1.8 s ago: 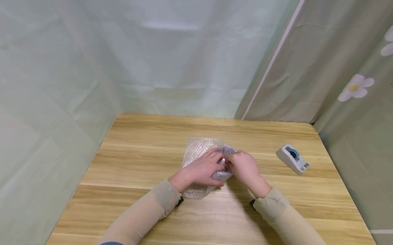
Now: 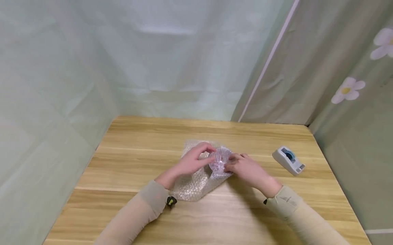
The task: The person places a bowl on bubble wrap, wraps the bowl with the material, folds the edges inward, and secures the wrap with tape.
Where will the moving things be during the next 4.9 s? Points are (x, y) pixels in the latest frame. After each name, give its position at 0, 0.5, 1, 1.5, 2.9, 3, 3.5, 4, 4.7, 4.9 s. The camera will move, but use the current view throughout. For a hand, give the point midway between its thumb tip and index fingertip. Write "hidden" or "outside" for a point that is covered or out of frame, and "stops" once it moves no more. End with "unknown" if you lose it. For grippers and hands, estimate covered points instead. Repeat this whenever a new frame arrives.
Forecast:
clear bubble wrap sheet: (202, 171) (201, 170) (201, 169) (201, 169) (204, 167) (204, 167) (207, 171) (212, 172) stops
left hand: (208, 154) (177, 143) (181, 148) (183, 142) (200, 136) (202, 136) (213, 144) (215, 153) (214, 167) (214, 168)

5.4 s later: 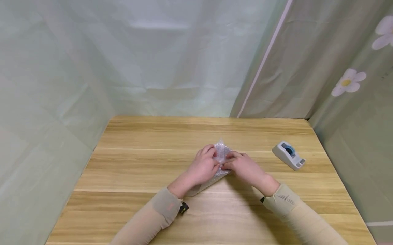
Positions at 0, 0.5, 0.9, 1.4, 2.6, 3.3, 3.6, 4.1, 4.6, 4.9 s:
left hand: (212, 167) (213, 168) (212, 168) (214, 167) (182, 170) (174, 187) (173, 190) (181, 189) (188, 183) (193, 177)

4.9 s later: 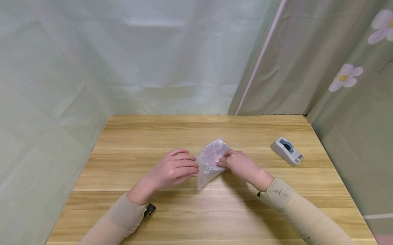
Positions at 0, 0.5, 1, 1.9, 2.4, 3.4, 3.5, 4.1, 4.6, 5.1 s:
left hand: (191, 174) (202, 165) (206, 155) (214, 145) (215, 147) (212, 152) (211, 153) (211, 153) (210, 148) (205, 162)

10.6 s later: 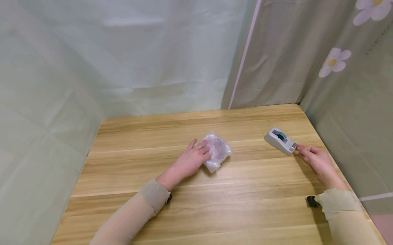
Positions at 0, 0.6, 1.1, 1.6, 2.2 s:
right hand: (292, 150) (294, 152) (296, 151) (298, 155) (299, 152)

